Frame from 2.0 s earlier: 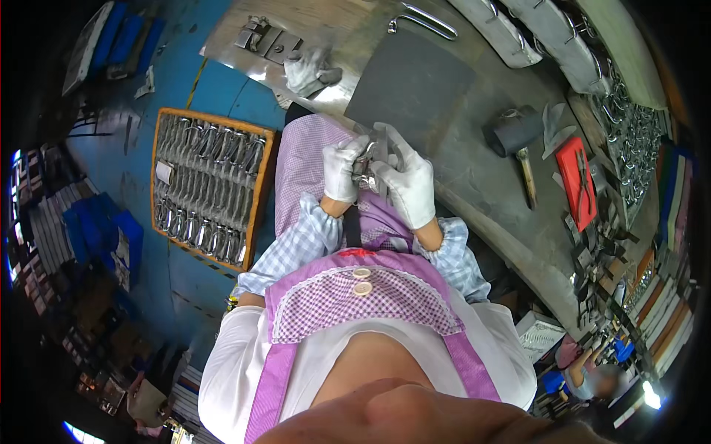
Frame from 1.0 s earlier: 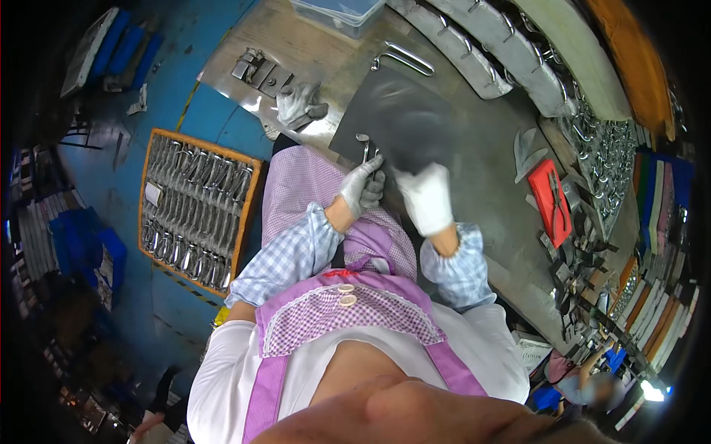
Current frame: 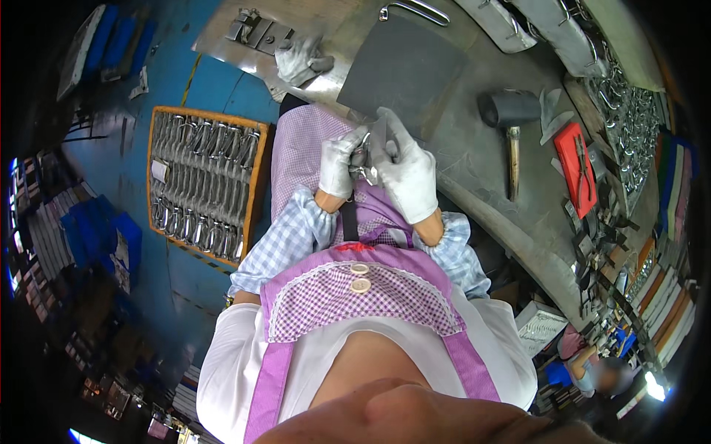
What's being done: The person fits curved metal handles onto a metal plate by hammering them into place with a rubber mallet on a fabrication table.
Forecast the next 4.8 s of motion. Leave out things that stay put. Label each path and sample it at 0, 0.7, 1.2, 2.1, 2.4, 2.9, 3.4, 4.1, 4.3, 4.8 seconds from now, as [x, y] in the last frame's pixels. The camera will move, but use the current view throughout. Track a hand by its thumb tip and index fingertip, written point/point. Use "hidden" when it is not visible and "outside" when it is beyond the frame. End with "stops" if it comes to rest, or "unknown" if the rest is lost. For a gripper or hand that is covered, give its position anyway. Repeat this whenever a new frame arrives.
black rubber mallet: [511, 118] [511, 118] [511, 118] [511, 118] [511, 118] [491, 93] [506, 123] [516, 120] stops
half-moon metal plate: [378, 144] [404, 100] [415, 95] [399, 96] [399, 96] [399, 96] [399, 96] [364, 127] [364, 129] [355, 136]
curved metal handle: [362, 162] [319, 152] [184, 139] hidden hidden hidden hidden hidden hidden hidden
curved metal handle: [416, 10] [416, 10] [416, 10] [415, 12] [358, 55] [359, 89] [372, 112] [348, 144] [348, 149] [343, 154]
left hand: [357, 135]/[369, 146] [316, 130]/[328, 141] [186, 144]/[186, 144] [265, 117]/[270, 104] [386, 55]/[396, 59] [356, 101]/[352, 102] [376, 125]/[369, 121] [338, 122]/[354, 126] [339, 122]/[353, 131] [339, 127]/[341, 149]
right hand: [383, 153]/[387, 115] [404, 101]/[412, 75] [434, 89]/[441, 72] [428, 25]/[444, 11] [390, 99]/[391, 81] [487, 115]/[482, 110] [521, 136]/[530, 129] [364, 141]/[371, 103] [365, 142]/[371, 105] [355, 152]/[355, 112]

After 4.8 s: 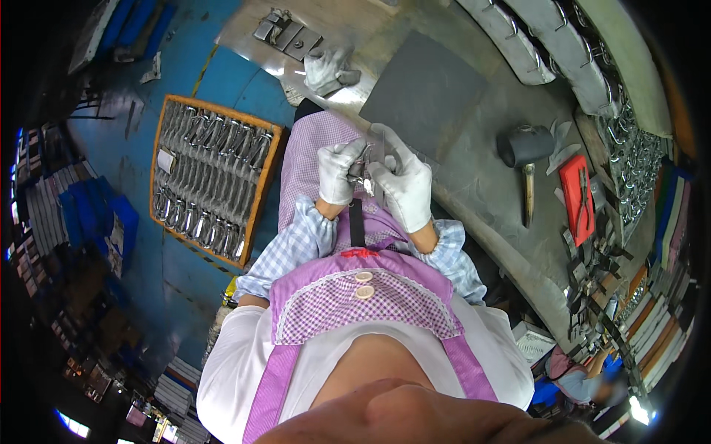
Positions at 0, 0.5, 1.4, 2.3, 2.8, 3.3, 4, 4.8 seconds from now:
half-moon metal plate: [375, 153] [440, 136] [440, 136] [390, 157] [424, 111] [440, 116] [451, 115] [448, 105]
curved metal handle: [361, 170] [398, 115] [399, 122] [373, 174] [313, 166] [178, 130] hidden hidden
left hand: [359, 142]/[359, 164] [402, 96]/[420, 110] [404, 127]/[409, 148] [374, 145]/[383, 157] [315, 137]/[327, 145] [182, 134]/[180, 134] [193, 229]/[191, 227] [226, 235]/[221, 246]
right hand: [374, 169]/[378, 129] [483, 146]/[509, 129] [508, 154]/[512, 149] [389, 172]/[394, 135] [431, 122]/[440, 97] [449, 110]/[458, 95] [450, 108]/[460, 92] [455, 100]/[460, 83]

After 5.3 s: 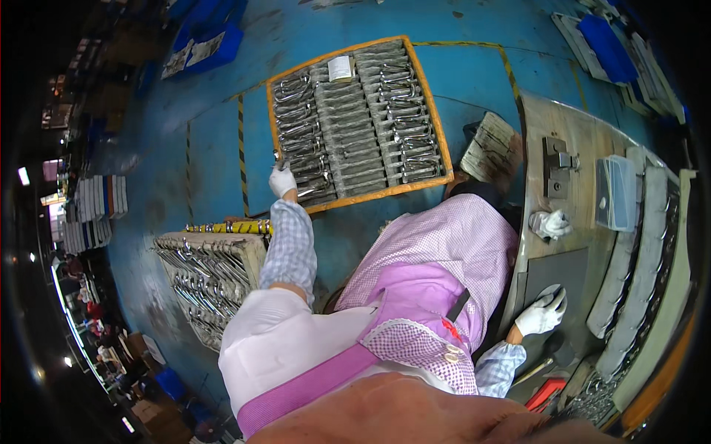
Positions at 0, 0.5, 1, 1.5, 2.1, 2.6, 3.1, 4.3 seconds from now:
half-moon metal plate: [549, 292] [549, 283] [540, 300] [536, 312] [536, 312] [536, 312] [543, 305] [533, 315]
curved metal handle: hidden [510, 243] [578, 235] [571, 274] [528, 271] [528, 271] [521, 311] [535, 280]
curved metal handle: hidden [533, 237] [569, 261] stops
curved metal handle: hidden [542, 234] [598, 255] stops
left hand: [288, 160]/[282, 161] [525, 224]/[528, 211] [592, 232]/[593, 228] [577, 283]/[583, 278] [523, 282]/[517, 270] [524, 276]/[515, 262] [529, 306]/[516, 302] [534, 283]/[528, 274]
right hand: [555, 294]/[566, 289] [537, 289]/[553, 287] [533, 300]/[547, 303] [542, 289]/[569, 289] [540, 363]/[551, 370] [534, 343]/[547, 338] [533, 309]/[545, 310] [541, 355]/[552, 357]

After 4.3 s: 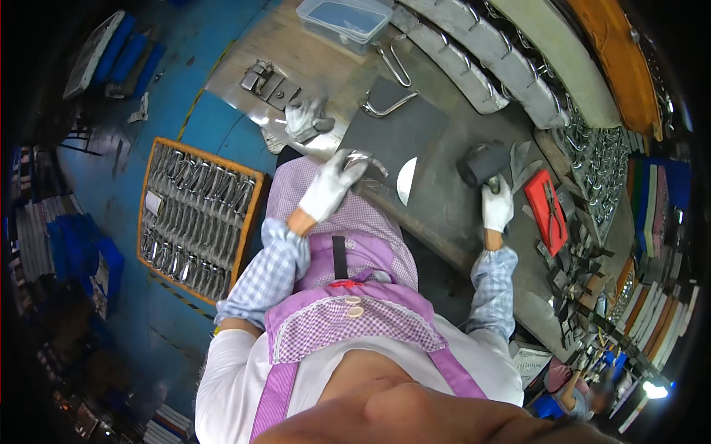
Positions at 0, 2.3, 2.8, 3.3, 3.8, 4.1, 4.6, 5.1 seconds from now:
black rubber mallet: [485, 166] [482, 166] [481, 165] [416, 164] [477, 171] stops
half-moon metal plate: [405, 181] [363, 200] [415, 174] [413, 169] [412, 164] [382, 200] [363, 203] [419, 153]
curved metal handle: [364, 161] [348, 215] [367, 166] [368, 158] [382, 189] [358, 207] [349, 215] [259, 221]
left hand: [360, 167]/[358, 164] [346, 190]/[354, 199] [361, 173]/[355, 164] [360, 171]/[353, 174] [375, 176]/[375, 192] [353, 185]/[364, 188] [349, 192]/[357, 201] [251, 203]/[259, 208]
right hand: [487, 186]/[500, 174] [362, 214]/[364, 178] [489, 182]/[503, 159] [416, 189]/[422, 181] [409, 178]/[427, 164] [381, 200]/[389, 170] [364, 218]/[363, 180] [421, 153]/[430, 135]

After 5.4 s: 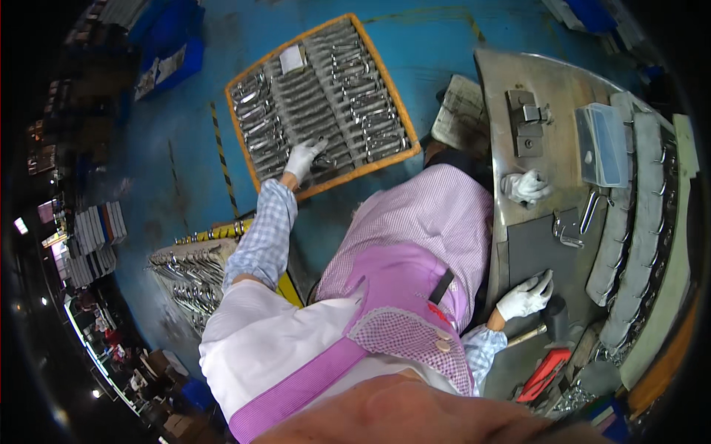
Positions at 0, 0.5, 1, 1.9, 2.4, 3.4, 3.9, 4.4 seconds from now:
black rubber mallet: [553, 322] [553, 322] [553, 322] [553, 322] [552, 315] [571, 347] [553, 306] [554, 300]
curved metal handle: [322, 159] [316, 175] [343, 168] hidden hidden hidden hidden hidden
curved metal handle: [565, 235] [565, 235] [565, 235] [565, 235] [566, 230] [515, 226] [506, 250] [484, 251]
left hand: [325, 144]/[321, 144] [321, 173]/[313, 173] [355, 171]/[344, 169] [534, 240]/[550, 224] [572, 215]/[575, 207] [513, 232]/[503, 225] [514, 263]/[504, 254] [508, 244]/[504, 252]
right hand: [538, 277]/[550, 271] [540, 279]/[552, 273] [538, 278]/[550, 272] [534, 275]/[547, 272] [532, 325]/[548, 329] [557, 330]/[558, 324] [541, 302]/[560, 309] [518, 268]/[542, 270]

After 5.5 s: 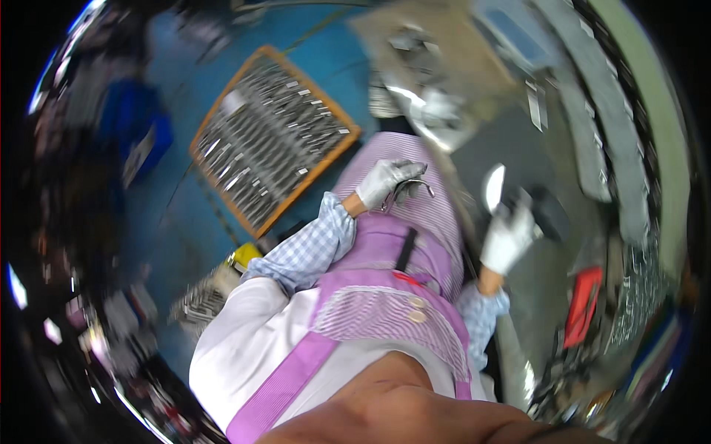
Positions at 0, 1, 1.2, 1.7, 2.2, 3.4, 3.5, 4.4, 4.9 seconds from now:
half-moon metal plate: [493, 188] [493, 188] [493, 188] [493, 188] [493, 188] [493, 188] [493, 188] [491, 177] [451, 203]
curved metal handle: [407, 189] [292, 181] [294, 182] [300, 180] [300, 180] hidden hidden hidden hidden
curved metal handle: hidden hidden hidden hidden hidden [552, 135] [552, 137] [452, 179] [432, 201]
left hand: [415, 169]/[421, 177] [279, 190]/[287, 185] [279, 194]/[285, 184] [263, 183]/[255, 187] [252, 177]/[252, 180] [512, 67]/[502, 72] [502, 56]/[495, 54] [452, 173]/[446, 174] [439, 176]/[445, 190]
right hand: [503, 207]/[520, 193] [518, 218]/[521, 202] [518, 216]/[520, 202] [521, 216]/[524, 202] [520, 216]/[522, 201] [533, 132]/[532, 130] [540, 135]/[536, 131] [474, 186]/[498, 170] [451, 210]/[472, 181]

